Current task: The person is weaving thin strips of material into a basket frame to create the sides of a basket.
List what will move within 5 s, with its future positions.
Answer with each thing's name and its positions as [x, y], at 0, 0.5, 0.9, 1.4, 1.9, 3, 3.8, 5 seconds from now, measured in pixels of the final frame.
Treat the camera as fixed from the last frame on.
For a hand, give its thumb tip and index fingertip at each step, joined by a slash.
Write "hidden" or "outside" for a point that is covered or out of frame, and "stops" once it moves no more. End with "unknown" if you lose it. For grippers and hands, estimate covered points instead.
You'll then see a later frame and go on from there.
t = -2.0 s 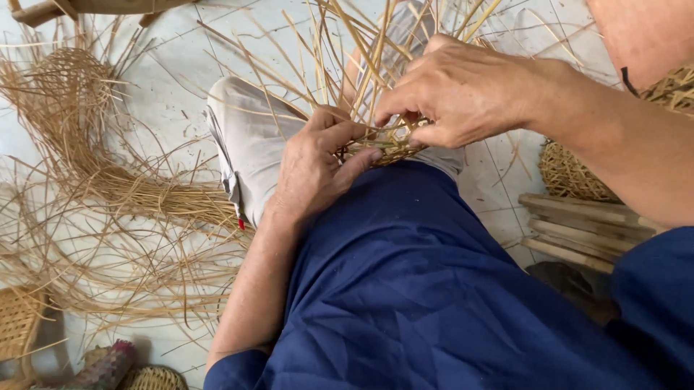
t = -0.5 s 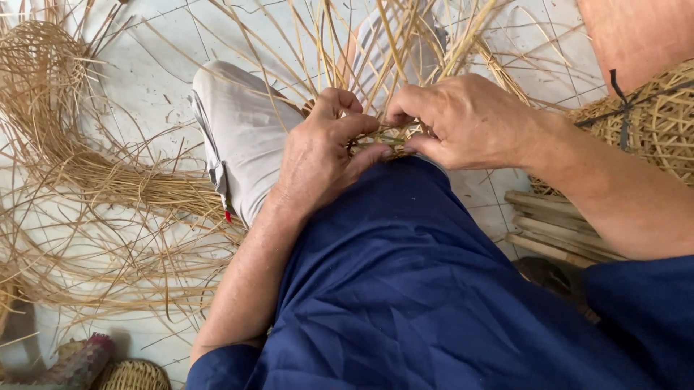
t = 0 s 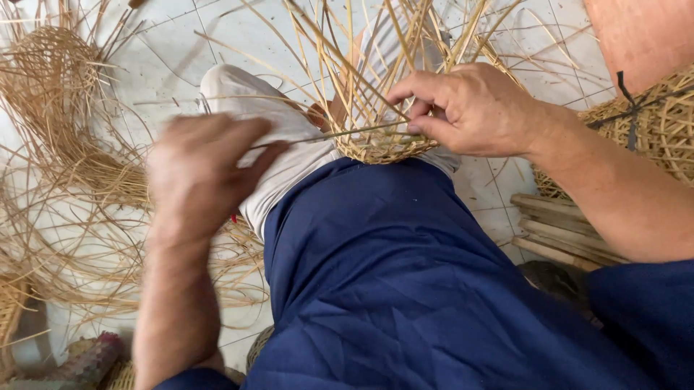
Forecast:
left hand: [294, 141]/[271, 133] [79, 271]/outside [374, 161]/[370, 119] [384, 104]/[383, 97] [373, 114]/[372, 108] [375, 132]/[372, 114] [387, 144]/[375, 115] [368, 132]/[366, 128]
right hand: [412, 126]/[391, 103] [405, 122]/[402, 110] [396, 127]/[391, 102] [395, 117]/[403, 105] [391, 106]/[382, 100] [381, 92]/[396, 103] [404, 84]/[414, 102] [420, 106]/[399, 124]

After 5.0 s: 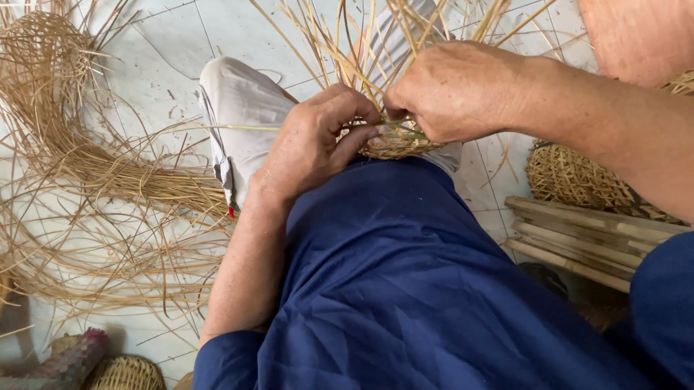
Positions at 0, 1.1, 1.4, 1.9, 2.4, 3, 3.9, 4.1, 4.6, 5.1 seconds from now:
left hand: [377, 126]/[374, 122] [380, 140]/[374, 124] [373, 143]/[347, 126] [350, 126]/[365, 109] [390, 73]/[401, 53] [361, 84]/[378, 60] [371, 133]/[331, 103] [339, 93]/[335, 94] [363, 102]/[365, 105] [243, 177]/[203, 177]
right hand: [429, 102]/[405, 120] [421, 124]/[426, 129] [412, 131]/[409, 133] [404, 123]/[400, 127] [390, 127]/[384, 126] [383, 127]/[391, 129] [394, 129]/[391, 130] [392, 128]/[389, 130] [395, 124]/[385, 132] [393, 128]/[395, 132]

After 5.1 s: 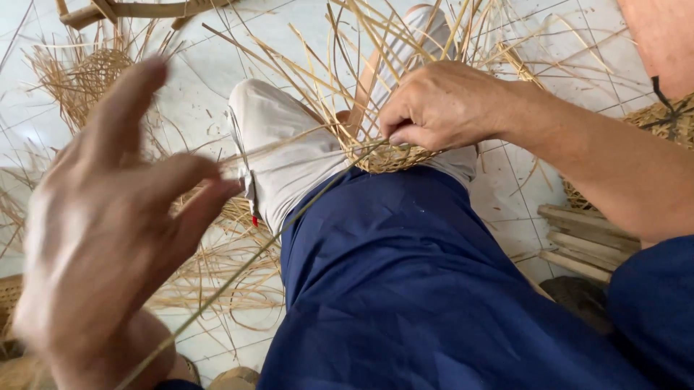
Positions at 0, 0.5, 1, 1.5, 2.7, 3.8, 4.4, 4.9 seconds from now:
small half-woven bamboo basket: [386, 146] [388, 146] [387, 141] [391, 136] [399, 142] stops
left hand: [240, 188]/[208, 189] [227, 218]/[232, 224] [196, 240]/[182, 245] [331, 159]/[321, 154] [388, 129]/[386, 132] [381, 133]/[380, 115] [395, 147]/[392, 129] [398, 148]/[391, 117]
right hand: [392, 139]/[395, 143] [395, 138]/[402, 146] [403, 123]/[408, 135] [405, 124]/[407, 132] [416, 128]/[423, 143] [398, 128]/[426, 135] [407, 134]/[424, 139] [406, 134]/[435, 137]

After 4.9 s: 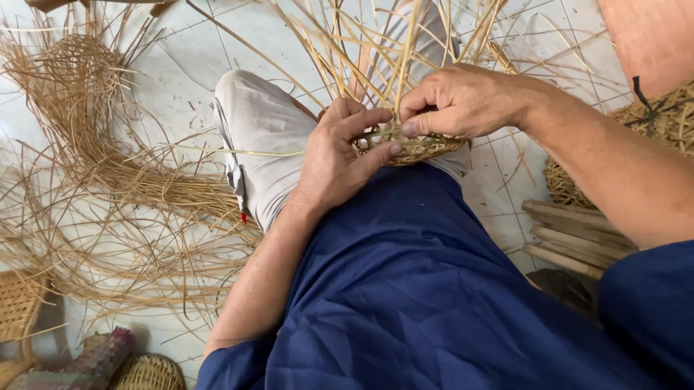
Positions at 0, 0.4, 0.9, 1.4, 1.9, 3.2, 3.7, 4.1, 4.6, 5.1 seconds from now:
small half-woven bamboo basket: [401, 139] [402, 137] [404, 131] [406, 96] [371, 92] [369, 115] [356, 121] [350, 117] [339, 103] [317, 87]
left hand: [397, 146]/[391, 114] [396, 155]/[386, 111] [400, 157]/[390, 118] [393, 165]/[406, 147] [341, 159]/[344, 157] [326, 132]/[324, 78] [319, 118]/[304, 81] [290, 105]/[308, 84] [296, 124]/[281, 76] [289, 123]/[259, 75]
right hand: [405, 132]/[434, 135] [400, 125]/[438, 128] [417, 150]/[404, 109] [485, 86]/[470, 105] [409, 120]/[412, 66] [396, 89]/[372, 65] [412, 71]/[369, 59] [398, 76]/[369, 76] [384, 84]/[362, 83] [369, 100]/[365, 56]

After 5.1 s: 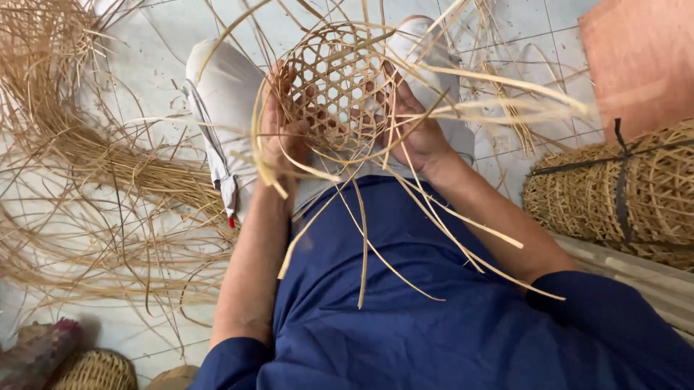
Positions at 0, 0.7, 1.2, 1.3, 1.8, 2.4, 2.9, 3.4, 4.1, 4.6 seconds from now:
small half-woven bamboo basket: [336, 89] [342, 117] [341, 119] [346, 126] [339, 99] [336, 93] [329, 82] [328, 79] [357, 64] [336, 69]
left hand: [305, 123]/[276, 67] [285, 94]/[304, 73] [267, 81]/[308, 66] [276, 85]/[313, 72] [241, 97]/[286, 70] [276, 93]/[300, 75] [260, 86]/[309, 88] [274, 100]/[287, 73] [322, 103]/[270, 44] [327, 113]/[273, 58]
right hand: [386, 109]/[387, 63] [398, 85]/[369, 77] [384, 75]/[357, 69] [382, 75]/[356, 71] [389, 67]/[367, 72] [398, 63]/[366, 82] [389, 62]/[357, 82] [385, 63]/[360, 87] [423, 54]/[366, 71] [397, 66]/[372, 64]

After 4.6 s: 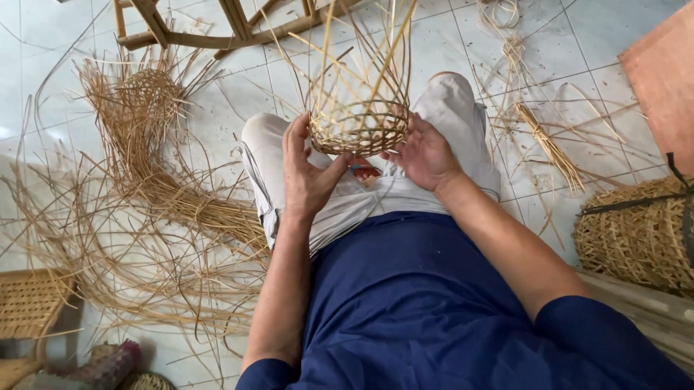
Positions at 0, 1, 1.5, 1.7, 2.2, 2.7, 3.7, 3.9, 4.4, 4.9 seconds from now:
small half-woven bamboo basket: [360, 119] [359, 106] [351, 104] [345, 107] [334, 122] [336, 107] [335, 109] [341, 119] [353, 112] [367, 114]
left hand: [352, 156]/[307, 114] [329, 130]/[305, 97] [313, 135]/[291, 104] [308, 146]/[285, 119] [337, 173]/[272, 105] [343, 128]/[280, 88] [342, 144]/[271, 87] [344, 149]/[282, 96] [323, 149]/[282, 96] [336, 150]/[324, 98]
right hand: [415, 114]/[393, 113] [422, 112]/[398, 115] [410, 116]/[402, 101] [427, 131]/[425, 113] [396, 139]/[417, 70] [345, 130]/[372, 70] [349, 127]/[386, 58] [368, 138]/[394, 74] [386, 130]/[412, 74] [431, 119]/[420, 94]

